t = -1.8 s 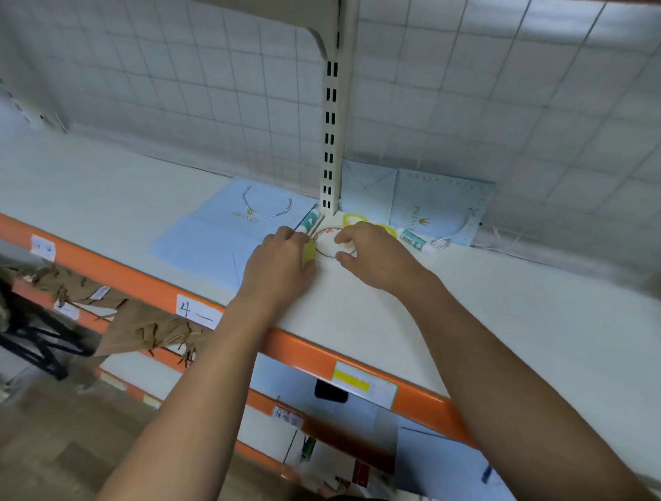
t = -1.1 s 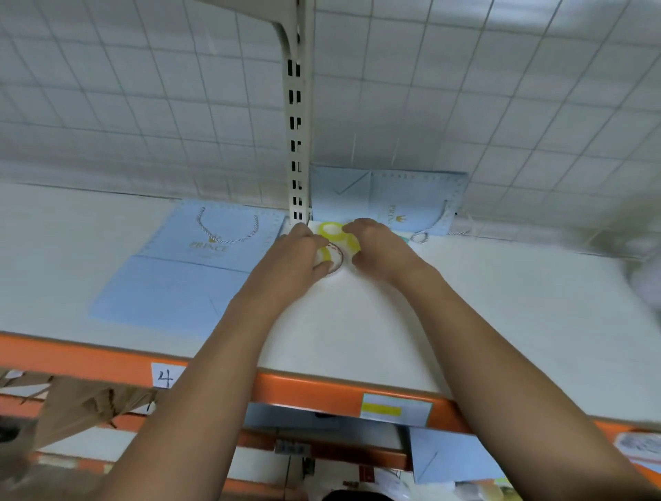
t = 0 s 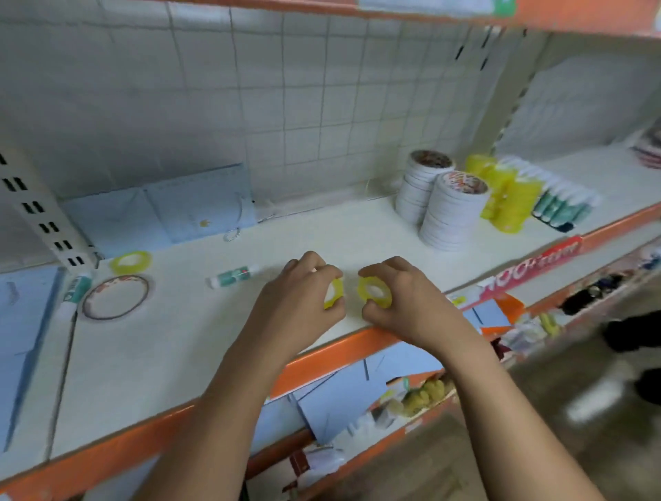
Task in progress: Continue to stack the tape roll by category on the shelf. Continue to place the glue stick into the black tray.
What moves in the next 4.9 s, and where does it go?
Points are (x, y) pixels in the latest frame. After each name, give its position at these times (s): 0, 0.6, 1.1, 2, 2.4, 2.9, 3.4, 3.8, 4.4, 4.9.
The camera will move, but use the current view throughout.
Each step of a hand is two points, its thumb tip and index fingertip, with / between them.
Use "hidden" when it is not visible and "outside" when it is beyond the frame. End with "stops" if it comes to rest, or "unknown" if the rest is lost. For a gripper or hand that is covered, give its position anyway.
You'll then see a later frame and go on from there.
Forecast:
small yellow tape roll: (333, 293) (547, 278) (554, 247) (525, 174) (535, 170) (533, 173) stops
small yellow tape roll: (374, 292) (560, 288) (568, 252) (531, 180) (527, 182) (528, 185) (528, 185) (528, 185) hidden hidden
left hand: (345, 293)/(344, 268) (552, 278)/(542, 257) (561, 248)/(548, 231) (536, 178)/(518, 162) (552, 179)/(528, 159) (539, 184)/(524, 181) (541, 187)/(524, 183) (538, 189)/(514, 171) (492, 205)/(473, 198) (362, 365)/(337, 351)
right hand: (367, 305)/(359, 272) (561, 296)/(544, 266) (568, 259)/(553, 232) (536, 188)/(519, 163) (546, 190)/(535, 180) (546, 189)/(537, 182) (541, 192)/(538, 188) (551, 190)/(533, 170) (516, 179)/(497, 176) (367, 331)/(344, 331)

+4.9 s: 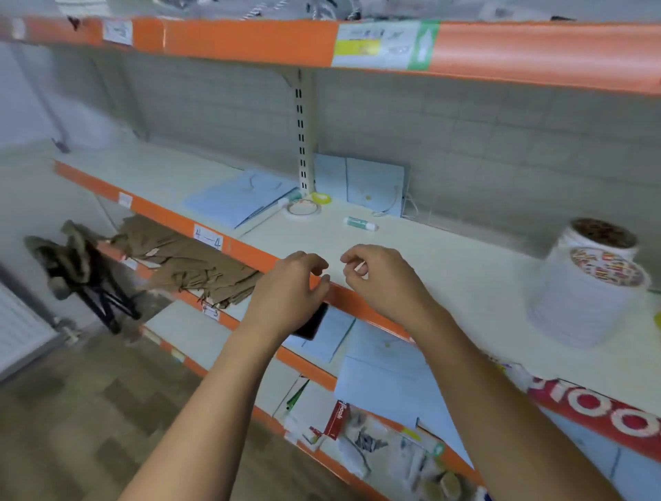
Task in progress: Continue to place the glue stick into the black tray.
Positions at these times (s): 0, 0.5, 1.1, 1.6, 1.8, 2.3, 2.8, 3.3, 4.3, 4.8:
green and white glue stick: (290, 198) (290, 198) (290, 198) (309, 196) (317, 195) (426, 309) outside outside outside outside
green and white glue stick: (360, 224) (360, 224) (344, 212) (311, 209) (323, 214) (448, 333) outside outside outside hidden
left hand: (327, 274)/(327, 264) (304, 251)/(306, 242) (302, 214)/(301, 199) (287, 198)/(293, 196) (304, 197)/(316, 192) (416, 306)/(427, 302) outside outside outside outside
right hand: (350, 268)/(341, 261) (336, 241)/(335, 233) (342, 214)/(342, 209) (310, 208)/(314, 207) (320, 214)/(325, 210) (438, 336)/(449, 332) outside outside outside outside

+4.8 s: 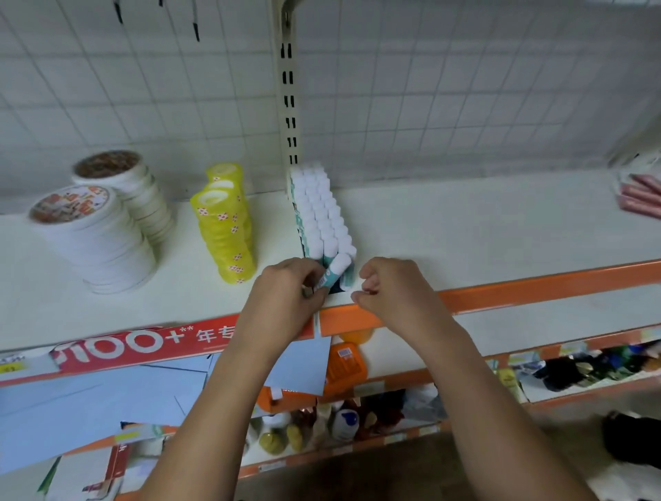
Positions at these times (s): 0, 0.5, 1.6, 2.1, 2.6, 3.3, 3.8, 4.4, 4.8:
green and white glue stick: (334, 272) (337, 268) (298, 291) (311, 280) (311, 280) (318, 269) (317, 268) (317, 268) hidden
left hand: (324, 289)/(322, 279) (331, 284)/(327, 284) (296, 290)/(295, 280) (307, 283)/(314, 268) (312, 284)/(299, 273) (317, 272)/(315, 258) (323, 284)/(307, 254) (305, 282)/(292, 261) (90, 326)/(92, 315)
right hand: (352, 294)/(359, 276) (346, 279)/(352, 283) (336, 283)/(345, 281) (330, 275)/(342, 297) (343, 279)/(340, 290) (343, 273)/(351, 276) (339, 277)/(340, 268) (354, 282)/(363, 271) (109, 321)/(105, 304)

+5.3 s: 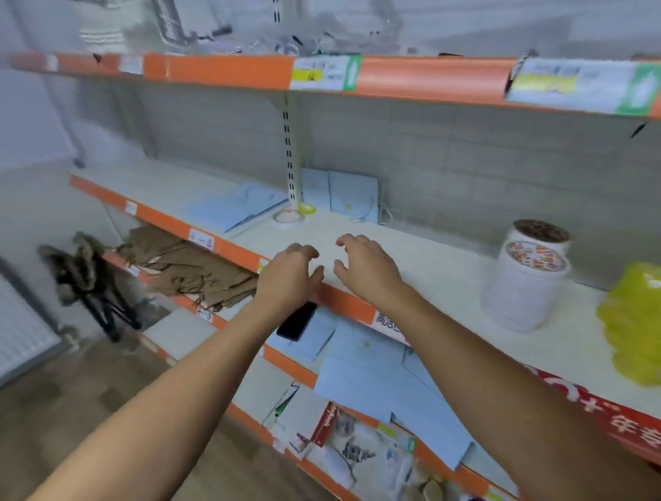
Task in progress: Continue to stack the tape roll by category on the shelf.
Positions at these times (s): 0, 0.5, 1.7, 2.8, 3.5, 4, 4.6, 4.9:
small yellow tape roll: (306, 209) (306, 209) (304, 212) (422, 303) (529, 315) (537, 320) outside outside
thin white tape roll: (288, 217) (288, 217) (293, 218) (397, 267) (540, 255) (547, 258) (528, 251) (528, 251)
left hand: (321, 267)/(315, 255) (278, 242)/(276, 235) (288, 226)/(294, 211) (392, 276)/(417, 257) (545, 269)/(560, 244) (561, 268)/(568, 246) (641, 271)/(637, 272) (655, 278)/(652, 274)
right hand: (337, 260)/(339, 242) (310, 240)/(309, 228) (311, 217)/(300, 205) (408, 308)/(427, 289) (512, 321)/(522, 296) (521, 324)/(533, 297) (643, 307)/(660, 278) outside

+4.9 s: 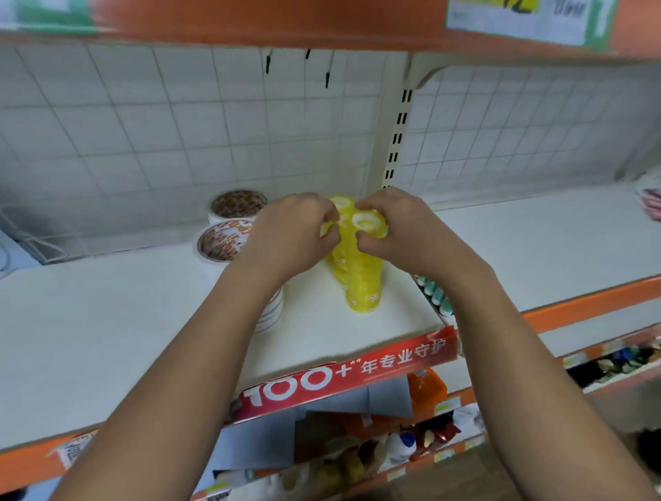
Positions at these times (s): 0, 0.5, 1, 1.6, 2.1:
thin white tape roll: (224, 242) (224, 242) (224, 242) (224, 242) (239, 243)
left hand: (338, 225)/(336, 219) (356, 238)/(350, 218) (365, 244)/(353, 223) (268, 248)/(253, 203) (248, 275)/(223, 235)
right hand: (356, 238)/(355, 207) (369, 248)/(365, 230) (373, 248)/(367, 223) (275, 247)/(271, 207) (252, 272)/(252, 240)

